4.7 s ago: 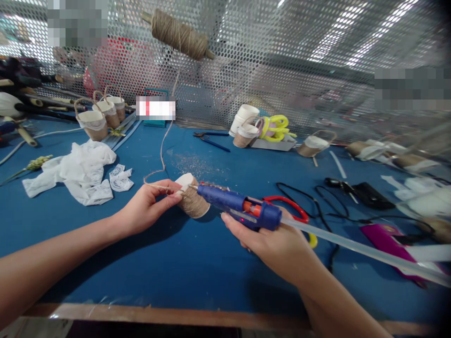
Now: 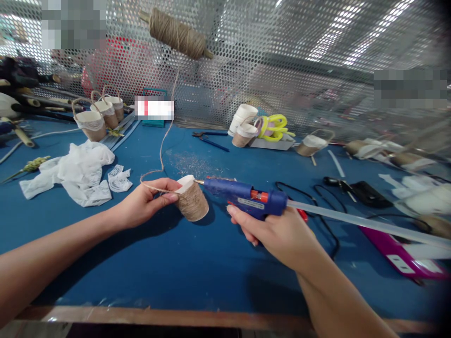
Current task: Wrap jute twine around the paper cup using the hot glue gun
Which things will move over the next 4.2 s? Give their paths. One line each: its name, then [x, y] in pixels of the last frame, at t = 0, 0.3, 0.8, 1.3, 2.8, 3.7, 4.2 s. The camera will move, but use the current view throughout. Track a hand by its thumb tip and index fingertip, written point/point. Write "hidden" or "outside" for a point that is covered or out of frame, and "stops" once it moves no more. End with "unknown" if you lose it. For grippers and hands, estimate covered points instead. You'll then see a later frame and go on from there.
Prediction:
twine-wrapped paper cup: [192, 199] [192, 199] [192, 199] [192, 199] [191, 199] [190, 202] [189, 211]
blue hot glue gun: [245, 197] [245, 199] [245, 194] [244, 199] [244, 193] [230, 162] [234, 169]
right hand: [228, 206]/[246, 228] [228, 210]/[245, 233] [228, 205]/[244, 225] [227, 210]/[242, 230] [228, 203]/[243, 225] [228, 166]/[228, 165] [173, 188]/[179, 188]

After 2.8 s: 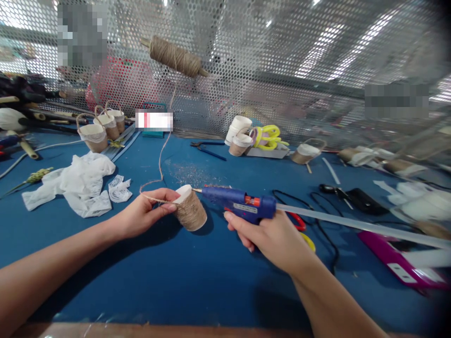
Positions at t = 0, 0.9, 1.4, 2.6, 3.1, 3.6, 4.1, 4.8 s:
twine-wrapped paper cup: [190, 208] [188, 212] [187, 221] [196, 243] [196, 245] [198, 249] [197, 238] [189, 241]
blue hot glue gun: [240, 202] [227, 171] [230, 178] stops
jute twine strand: [160, 170] [154, 171] [152, 174] [183, 173] [185, 173] [183, 173] [180, 171] [174, 173]
left hand: [176, 205]/[179, 210] [178, 207]/[175, 215] [180, 208]/[181, 215] [184, 223]/[178, 232] [183, 222]/[177, 231] [182, 227]/[176, 234] [181, 226]/[184, 230] [190, 227]/[182, 231]
right hand: [225, 212]/[240, 235] [225, 175]/[225, 174] [171, 198]/[177, 198] [208, 201]/[221, 216] [209, 203]/[220, 219] [205, 204]/[205, 213] [205, 199]/[204, 210] [202, 200]/[197, 210]

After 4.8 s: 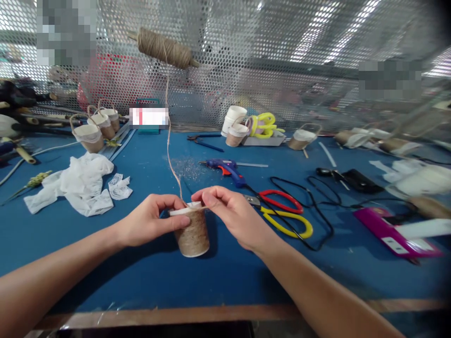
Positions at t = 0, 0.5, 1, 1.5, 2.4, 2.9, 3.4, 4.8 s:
twine-wrapped paper cup: [191, 230] [191, 230] [190, 231] [189, 228] [189, 228] [187, 228] [186, 229] [180, 199]
blue hot glue gun: [228, 169] [228, 169] [228, 169] [228, 169] [228, 169] [228, 169] [228, 169] [227, 190]
jute twine strand: [171, 167] [175, 171] [173, 172] [172, 173] [171, 164] [167, 165] [166, 160] [151, 165]
left hand: [191, 217]/[184, 222] [190, 216]/[182, 221] [191, 218]/[185, 221] [189, 217]/[183, 220] [188, 218]/[182, 222] [188, 216]/[183, 219] [185, 211]/[182, 219] [169, 202]/[169, 207]
right hand: [201, 191]/[197, 201] [196, 200]/[192, 198] [195, 206]/[191, 202] [194, 204]/[202, 208] [196, 208]/[205, 211] [190, 206]/[199, 211] [188, 210]/[196, 202] [212, 201]/[212, 209]

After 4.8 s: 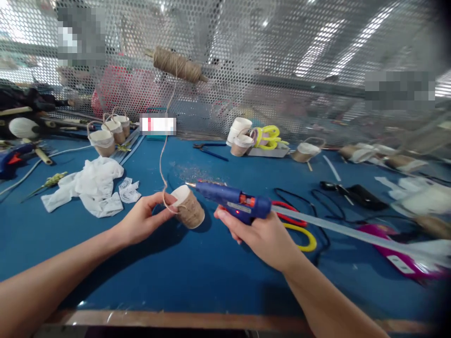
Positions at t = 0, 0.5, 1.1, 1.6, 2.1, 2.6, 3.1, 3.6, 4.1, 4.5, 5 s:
blue hot glue gun: [233, 200] [231, 216] [230, 219] [231, 218] [231, 221] [232, 219] [234, 216] [228, 221] [226, 221] [226, 222] [232, 216]
left hand: [177, 209]/[176, 213] [177, 207]/[177, 211] [178, 207]/[177, 213] [177, 207]/[184, 197] stops
right hand: [220, 211]/[219, 217] [233, 225]/[213, 225] [218, 225]/[216, 230] [218, 226]/[215, 228] [223, 231]/[215, 225] [226, 230]/[214, 227] [228, 226]/[215, 221] [219, 222]/[216, 231] [218, 222]/[214, 234] [217, 224]/[215, 234] [228, 226]/[215, 225]

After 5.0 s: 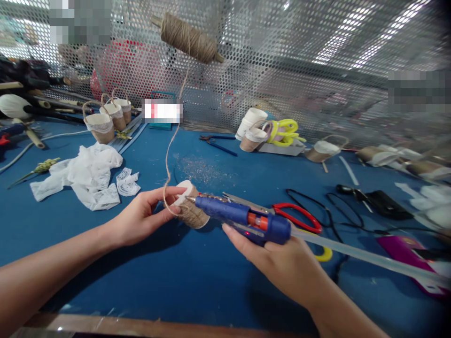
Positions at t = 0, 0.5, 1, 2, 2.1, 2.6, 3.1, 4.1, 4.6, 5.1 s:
blue hot glue gun: [244, 219] [246, 208] [248, 208] [248, 207] [247, 204] [249, 205] [244, 216] [240, 200] [245, 172] [233, 175]
right hand: [238, 231]/[222, 227] [234, 216]/[230, 231] [231, 217]/[241, 239] [230, 217]/[243, 241] [229, 213]/[245, 235] [230, 215]/[248, 238] [233, 231]/[220, 237] [225, 208]/[238, 229] [236, 177]/[240, 184] [234, 173]/[240, 183]

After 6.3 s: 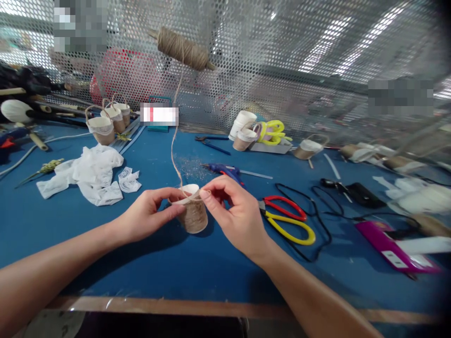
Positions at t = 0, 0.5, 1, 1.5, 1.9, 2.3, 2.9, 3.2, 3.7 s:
twine-wrapped paper cup: [192, 209] [189, 218] [191, 219] [192, 221] [192, 222] [192, 209] [184, 211] stops
jute twine strand: [175, 166] [181, 166] [184, 166] [196, 156] [194, 158] [200, 154] [194, 156] stops
left hand: [185, 206]/[192, 200] [184, 202]/[185, 206] [183, 203]/[183, 206] [184, 202]/[181, 204] [179, 201]/[179, 202] [183, 193]/[186, 182] [197, 212]/[190, 193] [197, 213]/[192, 192] [196, 213]/[188, 189]
right hand: [204, 191]/[203, 195] [209, 188]/[213, 198] [209, 190]/[211, 201] [209, 192]/[208, 198] [210, 192]/[213, 202] [211, 192]/[214, 197] [205, 195]/[205, 200] [205, 199]/[209, 205] [206, 200]/[209, 206]

